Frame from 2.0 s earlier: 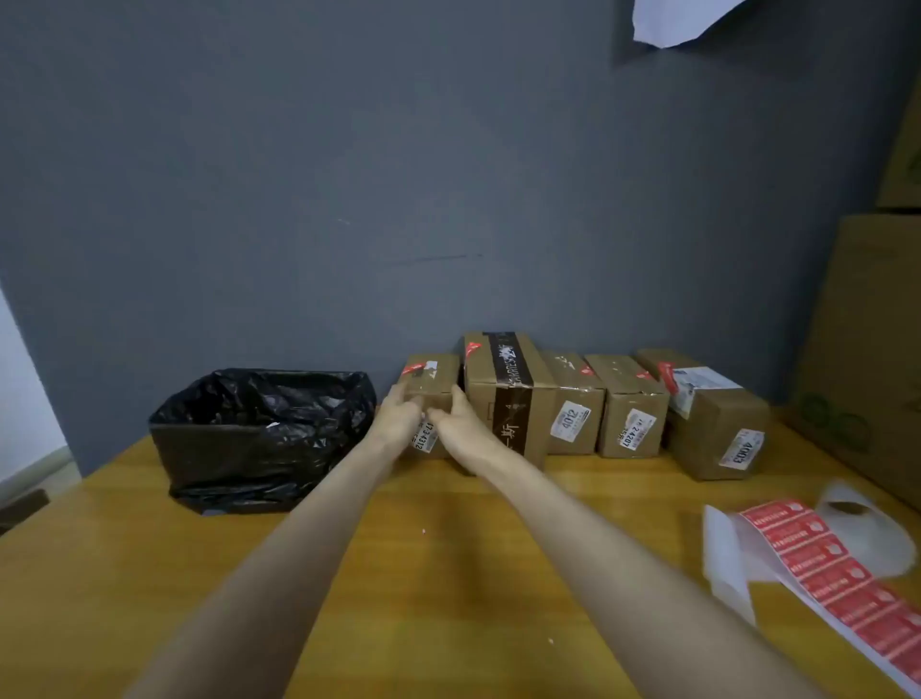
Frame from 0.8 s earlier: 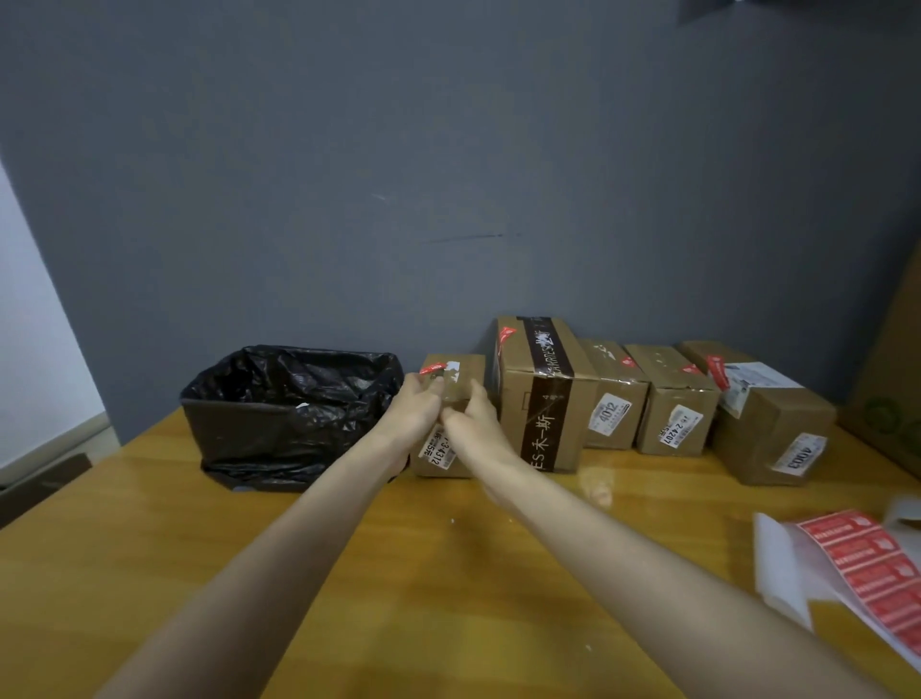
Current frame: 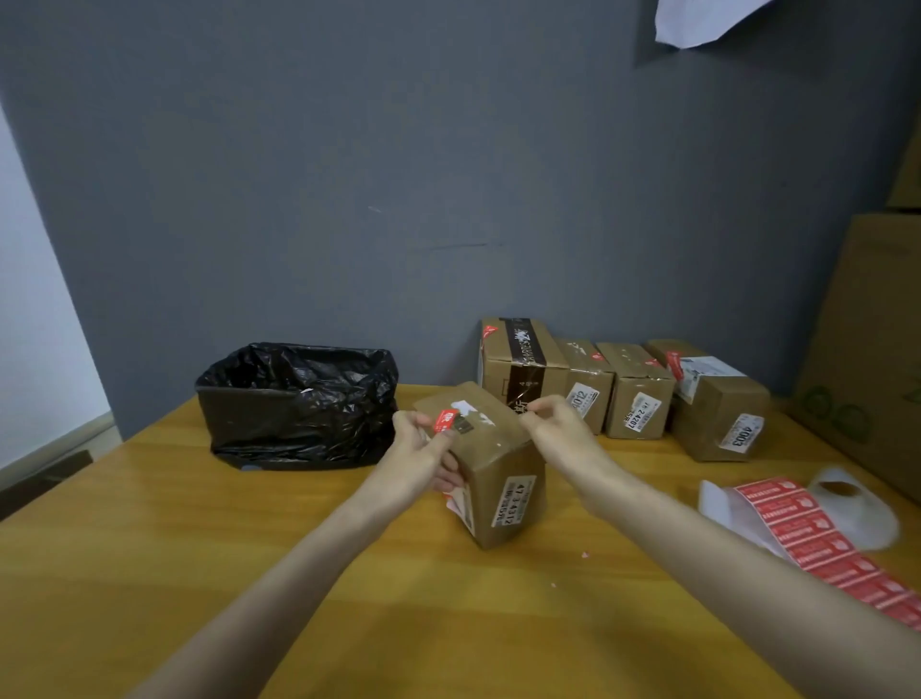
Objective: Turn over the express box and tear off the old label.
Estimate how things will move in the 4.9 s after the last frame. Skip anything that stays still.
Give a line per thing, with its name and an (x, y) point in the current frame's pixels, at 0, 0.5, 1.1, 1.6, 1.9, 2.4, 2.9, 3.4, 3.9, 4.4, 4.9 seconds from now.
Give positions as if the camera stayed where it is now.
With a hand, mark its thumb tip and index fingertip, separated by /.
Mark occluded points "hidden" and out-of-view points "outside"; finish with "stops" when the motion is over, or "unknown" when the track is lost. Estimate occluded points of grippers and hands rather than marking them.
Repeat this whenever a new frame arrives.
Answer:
small cardboard box with white shipping label: (482, 463) (530, 473) (541, 480) (546, 478) (546, 482) stops
red seal sticker: (445, 421) (507, 426) (542, 452) (542, 464) stops
red seal sticker: (453, 507) (499, 511) (540, 536) stops
left hand: (453, 421)/(439, 421) (505, 426)/(513, 434) (514, 463)/(496, 394) (504, 434)/(510, 392) (506, 433)/(514, 392) (505, 433)/(514, 397) (503, 433)/(513, 400) (502, 432)/(512, 402) stops
right hand: (516, 408)/(521, 398) (534, 463)/(559, 397) (583, 459)/(568, 408) (572, 461)/(557, 406) (528, 411)/(519, 410) (518, 432)/(516, 429) (511, 429)/(520, 434) (515, 422)/(519, 435) (516, 435)/(516, 432) (517, 425)/(522, 432) (528, 438)/(527, 434)

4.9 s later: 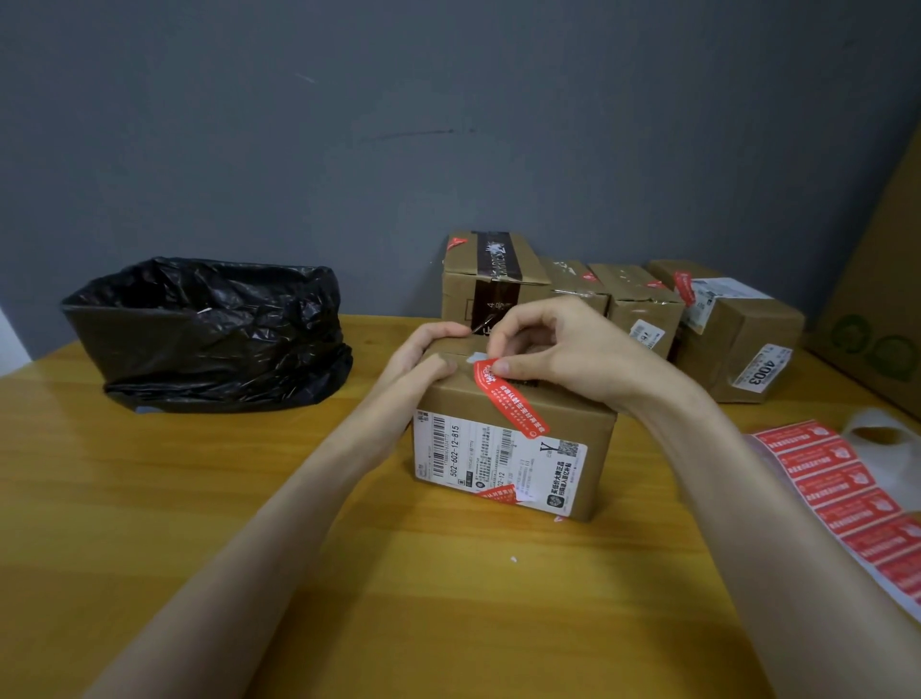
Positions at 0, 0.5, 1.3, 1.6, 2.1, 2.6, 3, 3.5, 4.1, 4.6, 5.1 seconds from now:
red seal sticker: (509, 399) (512, 403) (507, 395) (507, 388) (505, 373) (507, 360) (504, 359) (504, 354) (484, 327) (476, 291) (509, 295)
red seal sticker: (499, 493) (499, 493) (499, 493) (499, 493) (497, 487) (492, 480) (488, 480) (487, 476) (492, 474) (493, 511) (493, 511)
left hand: (458, 361)/(478, 329) (501, 361)/(494, 363) (497, 368)/(489, 363) (502, 362)/(487, 357) (500, 356)/(489, 342) (501, 350)/(489, 325) (500, 347)/(484, 323) (501, 346)/(489, 329) (488, 334)/(477, 318) (448, 299)/(466, 282) (460, 301)/(486, 277)
right hand: (487, 369)/(486, 363) (495, 366)/(485, 355) (536, 367)/(495, 346) (521, 391)/(493, 340) (529, 391)/(501, 342) (538, 369)/(505, 334) (541, 365)/(506, 334) (539, 360)/(512, 334) (546, 358)/(518, 334) (539, 334)/(511, 351) (545, 319)/(529, 299)

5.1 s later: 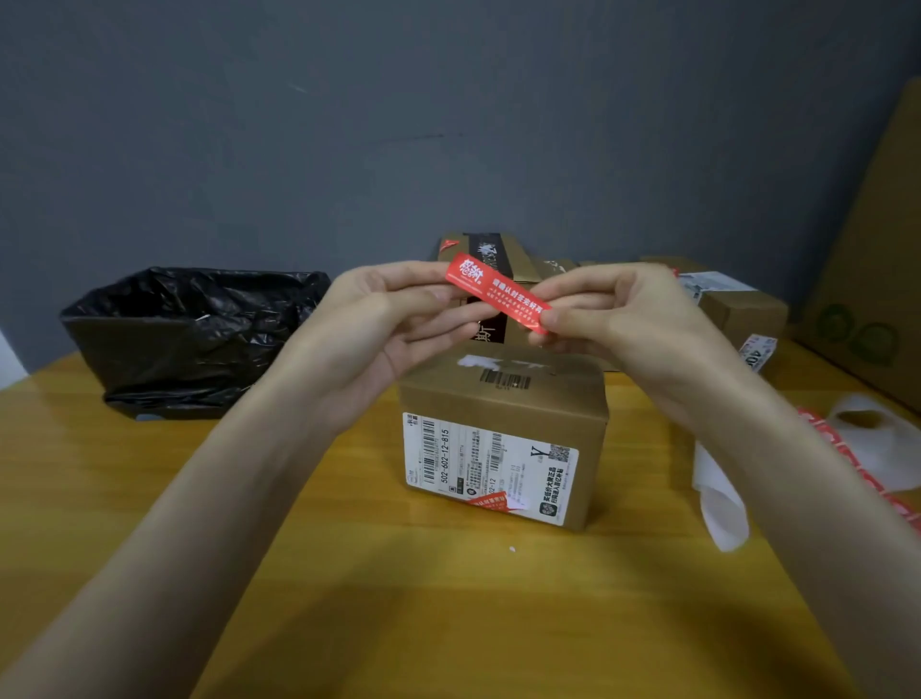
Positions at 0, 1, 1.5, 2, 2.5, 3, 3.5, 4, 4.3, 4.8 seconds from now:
red seal sticker: (499, 293) (498, 304) (494, 306) (512, 301) (502, 323) (501, 349) (497, 359) (494, 363) stops
left hand: (453, 300)/(477, 276) (469, 290)/(471, 289) (451, 292)/(453, 280) (477, 285)/(466, 257) (466, 294)/(468, 296) (465, 322)/(461, 342) (468, 332)/(465, 351) (462, 339)/(461, 358) stops
right hand: (535, 315)/(519, 296) (509, 306)/(522, 319) (522, 317)/(527, 315) (535, 306)/(541, 300) (530, 317)/(560, 306) (524, 332)/(554, 319) (521, 339)/(543, 327) (522, 351)/(537, 333) (522, 351)/(536, 333) (515, 356)/(537, 332)

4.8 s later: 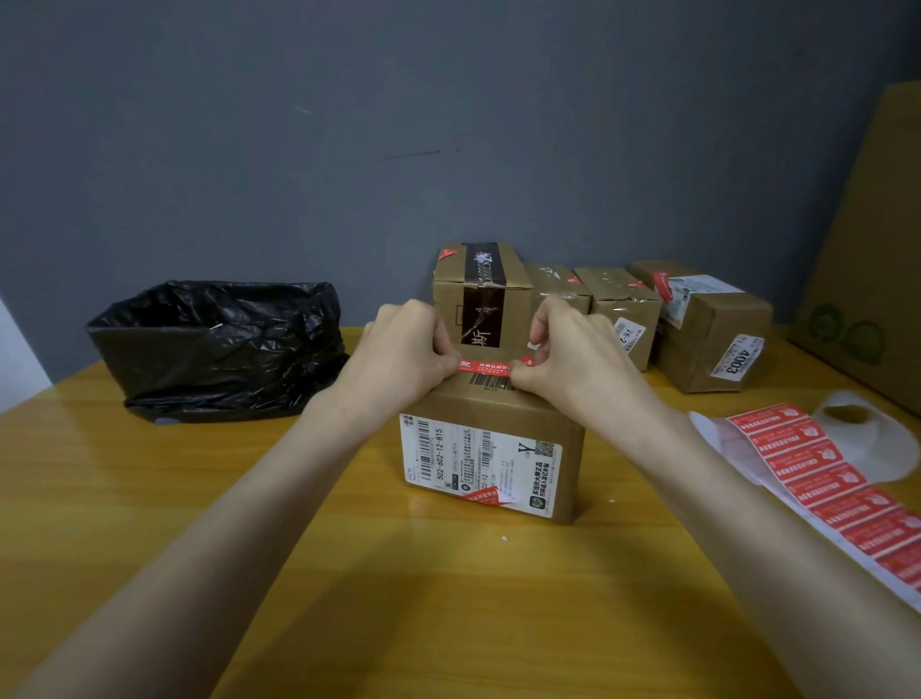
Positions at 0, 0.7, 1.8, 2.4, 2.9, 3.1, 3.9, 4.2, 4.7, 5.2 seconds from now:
small cardboard box with white shipping label: (491, 435) (482, 435) (487, 439) (489, 429) (521, 447) (513, 415) (510, 422) (496, 435) stops
red seal sticker: (484, 496) (484, 496) (484, 496) (482, 493) (512, 407) (511, 362) (511, 376) (497, 412) (511, 409) (511, 410)
left hand: (453, 346)/(451, 360) (448, 373)/(481, 362) (489, 411)/(461, 337) (472, 467)/(449, 393) (472, 525)/(463, 330) (478, 431)/(428, 317) (477, 415)/(506, 332) (460, 435)/(509, 364) (486, 402)/(513, 367) (499, 416)/(538, 360)
right hand: (504, 357)/(525, 334) (484, 383)/(471, 372) (498, 414)/(519, 341) (540, 456)/(583, 345) (585, 380)/(563, 425) (589, 375)/(562, 413) (655, 344)/(632, 354) (588, 366)/(566, 356) (525, 367)/(522, 368) (521, 372)/(525, 379)

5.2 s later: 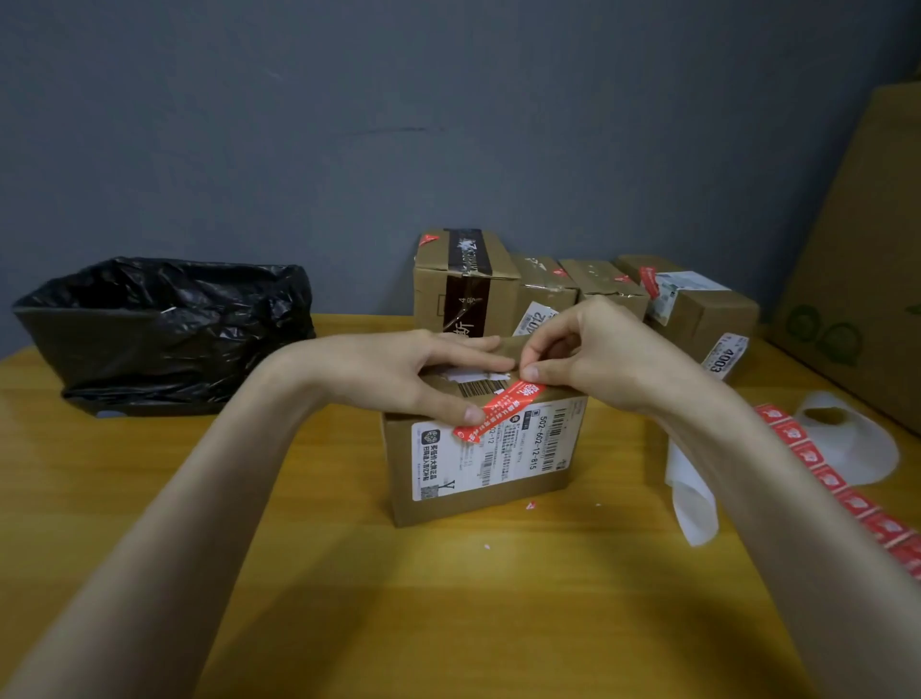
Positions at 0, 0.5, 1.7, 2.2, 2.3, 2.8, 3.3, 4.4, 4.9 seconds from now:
small cardboard box with white shipping label: (484, 432) (477, 417) (424, 472) (424, 473) (423, 473) (423, 474) (421, 473) (422, 474) (428, 467)
small red sticker scrap: hidden hidden hidden hidden hidden hidden hidden (493, 390) (484, 333)
left hand: (485, 418)/(528, 357) (426, 437)/(487, 340) (456, 374)/(479, 354) (455, 375)/(480, 353) (455, 374)/(480, 354) (456, 374)/(477, 355) (456, 375)/(479, 353) (468, 392)/(497, 365) (478, 319)/(481, 321)
right hand: (509, 369)/(514, 377) (514, 431)/(487, 320) (488, 384)/(484, 387) (496, 383)/(495, 391) (492, 379)/(495, 388) (490, 396)/(469, 354) (482, 389)/(492, 393) (482, 397)/(483, 387) (496, 348)/(476, 344)

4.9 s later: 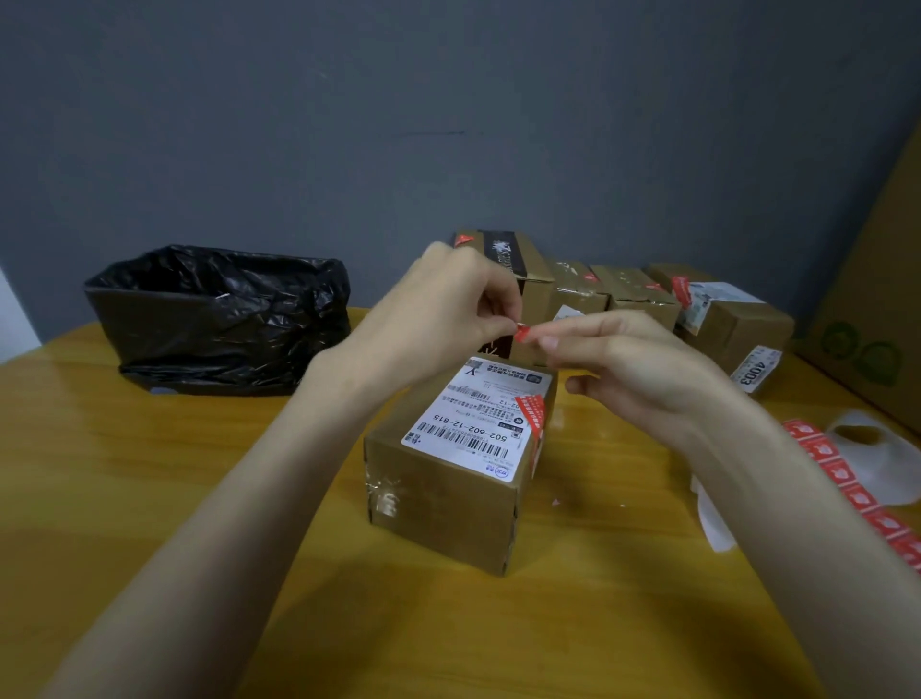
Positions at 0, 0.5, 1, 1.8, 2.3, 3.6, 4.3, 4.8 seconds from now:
red seal sticker: (534, 417) (534, 417) (534, 417) (529, 417) (531, 417) (544, 424) (561, 462) (598, 468)
small red sticker scrap: (521, 331) (264, 277) hidden hidden hidden hidden hidden hidden
left hand: (516, 317)/(519, 319) (260, 269)/(247, 281) (246, 237)/(232, 244) (516, 368)/(532, 352) (517, 372)/(527, 377) (515, 394)/(547, 365) stops
right hand: (532, 346)/(513, 341) (519, 347)/(501, 336) (516, 342)/(495, 332) (517, 386)/(516, 400) (519, 407)/(532, 398) (540, 419)/(558, 410) (587, 485)/(604, 465) (625, 465)/(641, 439)

